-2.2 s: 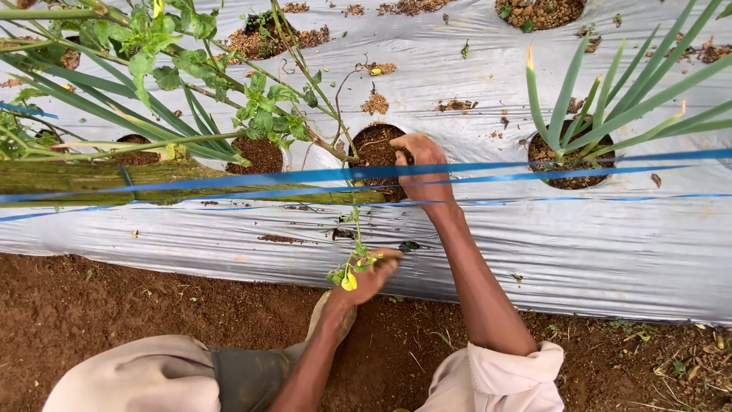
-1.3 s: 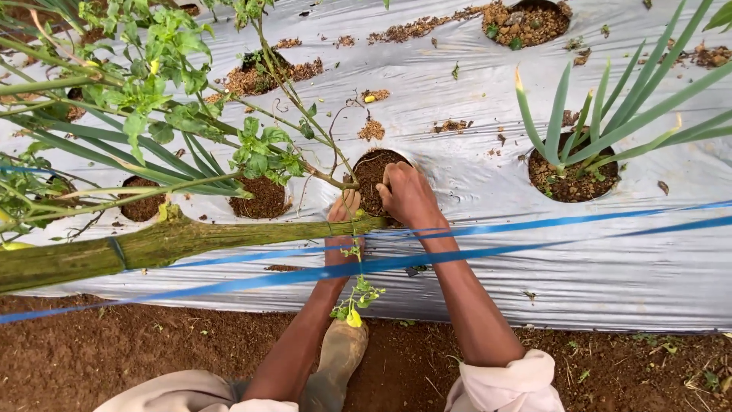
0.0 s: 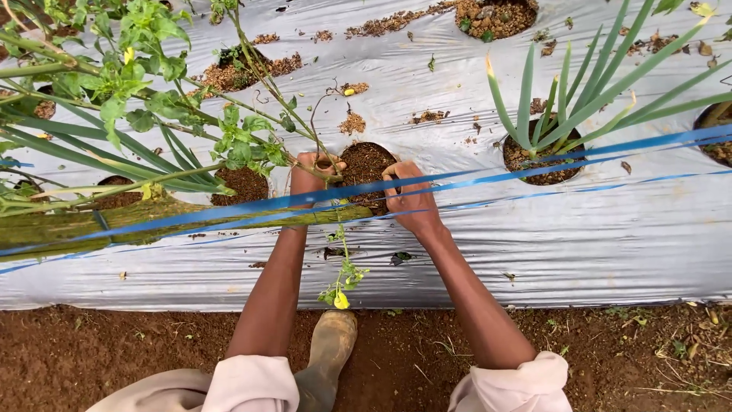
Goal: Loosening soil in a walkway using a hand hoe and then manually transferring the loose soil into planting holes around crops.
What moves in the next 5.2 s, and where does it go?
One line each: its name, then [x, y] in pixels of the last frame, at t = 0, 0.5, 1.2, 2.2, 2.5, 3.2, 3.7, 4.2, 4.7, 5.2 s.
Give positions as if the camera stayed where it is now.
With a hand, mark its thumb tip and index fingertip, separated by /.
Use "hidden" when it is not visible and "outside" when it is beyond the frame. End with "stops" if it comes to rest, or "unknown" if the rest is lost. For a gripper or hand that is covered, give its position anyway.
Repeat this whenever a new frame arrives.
left hand: [344, 163]/[342, 158] [335, 241]/[334, 235] [418, 336]/[417, 330] outside outside outside outside outside outside outside
right hand: [388, 178]/[385, 181] [392, 176]/[386, 172] [422, 211]/[423, 213] outside outside outside outside outside outside outside

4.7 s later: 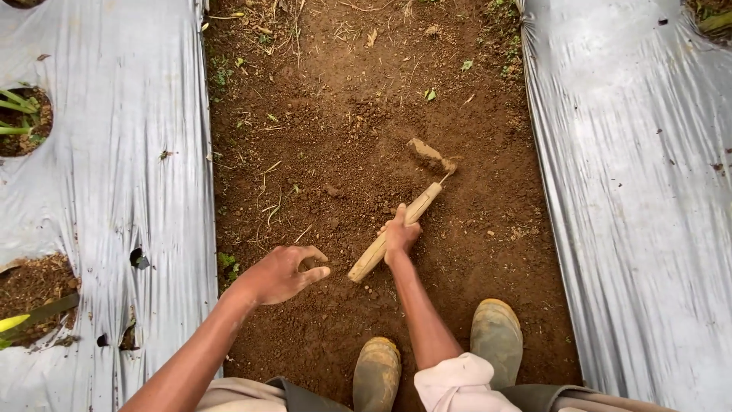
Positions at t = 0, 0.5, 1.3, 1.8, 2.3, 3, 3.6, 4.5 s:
hand hoe with wooden handle: [409, 215] [420, 196] [382, 247] [449, 254] [356, 272] [362, 262] [360, 248] [382, 258]
left hand: [322, 271]/[326, 265] [348, 273]/[354, 266] [364, 262]/[371, 256] [361, 226]/[360, 220] [319, 236]/[319, 232] [304, 261]/[303, 258] [297, 270]/[302, 263] [336, 225]/[331, 212]
right hand: [407, 210]/[407, 221] [413, 197]/[414, 209] [380, 249]/[377, 253] [447, 241]/[437, 251] [351, 267]/[349, 274] [356, 251]/[356, 261] [354, 241]/[358, 251] [376, 257]/[381, 270]

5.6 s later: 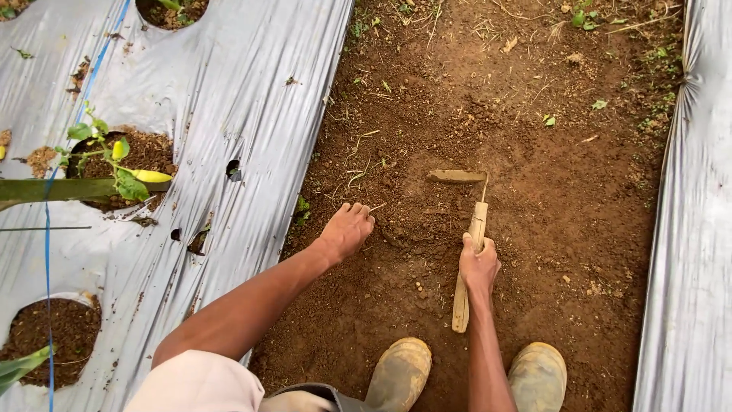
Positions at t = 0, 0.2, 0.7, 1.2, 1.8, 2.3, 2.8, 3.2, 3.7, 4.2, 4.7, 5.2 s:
hand hoe with wooden handle: [475, 235] [474, 242] [463, 246] [465, 246] [465, 246] [466, 251] stops
left hand: [361, 232]/[367, 223] [333, 217]/[361, 195] [334, 201]/[337, 203] [341, 207]/[339, 211] [388, 233]/[391, 234] [376, 165]/[380, 164] [391, 159]/[385, 154] [387, 163]/[389, 164] [380, 134]/[373, 100] [381, 172]/[381, 179] [410, 177]/[416, 159] [381, 166]/[384, 174]
right hand: [468, 237]/[475, 244] [465, 244]/[475, 247] [451, 251]/[462, 255] [447, 249]/[461, 253] [453, 248]/[463, 252] [459, 248]/[476, 252] [458, 246]/[460, 252] stops

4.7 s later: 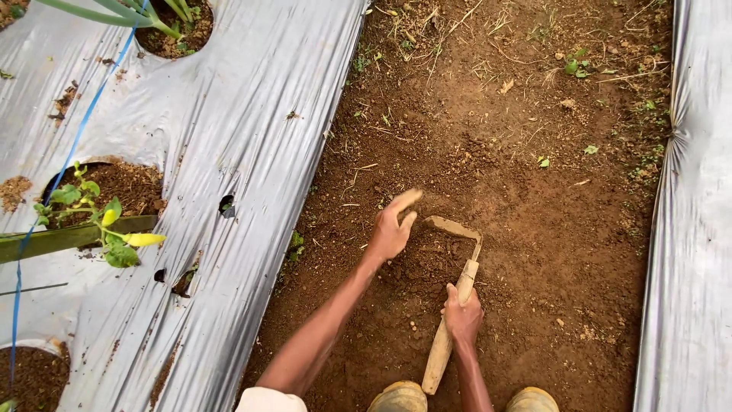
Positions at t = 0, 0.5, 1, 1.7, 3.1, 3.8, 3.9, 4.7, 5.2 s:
hand hoe with wooden handle: [461, 293] [462, 297] [465, 298] [487, 324] [485, 352] [464, 326] [457, 331] [478, 310] [478, 310]
handful of loose brown soil: hidden hidden hidden hidden hidden hidden hidden [387, 252] [372, 173]
left hand: [410, 218]/[416, 199] [380, 205]/[382, 213] [399, 203]/[401, 198] [375, 258]/[370, 240] [448, 329]/[464, 302] [387, 280]/[386, 258] [377, 274]/[368, 246] [375, 256]/[379, 235] [355, 158]/[362, 145]
right hand: [453, 286]/[455, 291] [452, 290]/[455, 294] [453, 289]/[455, 293] [483, 304]/[485, 310] [492, 325]/[493, 326] [488, 307]/[498, 316] [488, 301]/[505, 307] [397, 242]/[387, 228] [383, 160]/[369, 160]

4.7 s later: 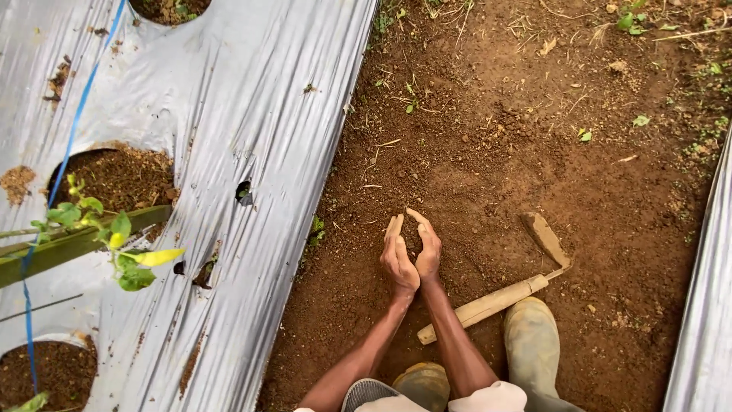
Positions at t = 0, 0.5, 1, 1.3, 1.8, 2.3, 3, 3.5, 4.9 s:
handful of loose brown soil: [411, 238] [399, 159] [338, 105] [354, 162] [365, 150] [211, 139] [65, 200] [72, 208] [61, 199]
left hand: [398, 243]/[402, 220] [383, 145]/[390, 129] [303, 107]/[304, 93] [321, 164]/[322, 149] [330, 156]/[330, 149] [157, 132]/[140, 134] [203, 180]/[170, 155] [214, 251]/[171, 236] [143, 257]/[124, 242]
right hand: [422, 228]/[410, 212] [410, 142]/[393, 141] [361, 69]/[338, 89] [380, 125]/[367, 142] [379, 111]/[369, 131] [198, 105]/[203, 125] [38, 160]/[32, 169] [51, 190]/[27, 194] [53, 187]/[6, 177]

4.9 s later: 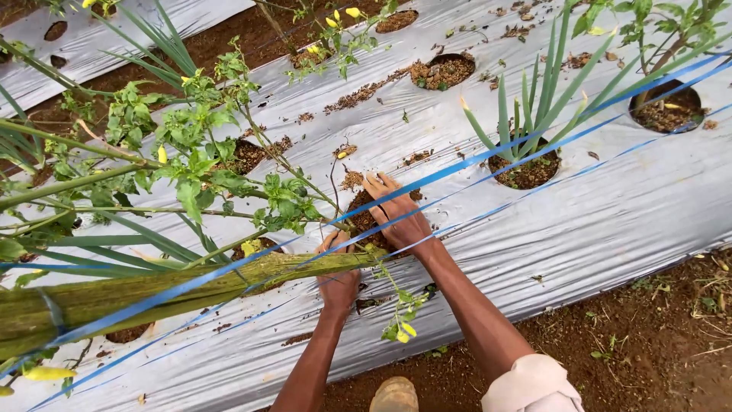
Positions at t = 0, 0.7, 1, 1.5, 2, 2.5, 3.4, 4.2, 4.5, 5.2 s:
left hand: [346, 257]/[349, 242] [353, 251]/[346, 234] [351, 253]/[344, 237] [343, 251]/[341, 238] [357, 264]/[350, 241] [362, 250]/[354, 233] [358, 259]/[354, 248] [373, 248]/[384, 220] [366, 255]/[375, 236] [365, 265]/[358, 267]
right hand: [369, 211]/[360, 190] [377, 214]/[373, 193] [383, 223]/[378, 203] [375, 231]/[368, 216] [381, 228]/[370, 213] [383, 232]/[375, 220] [377, 227]/[372, 221] [396, 217]/[380, 208] [371, 216]/[348, 200] [364, 215]/[350, 194]

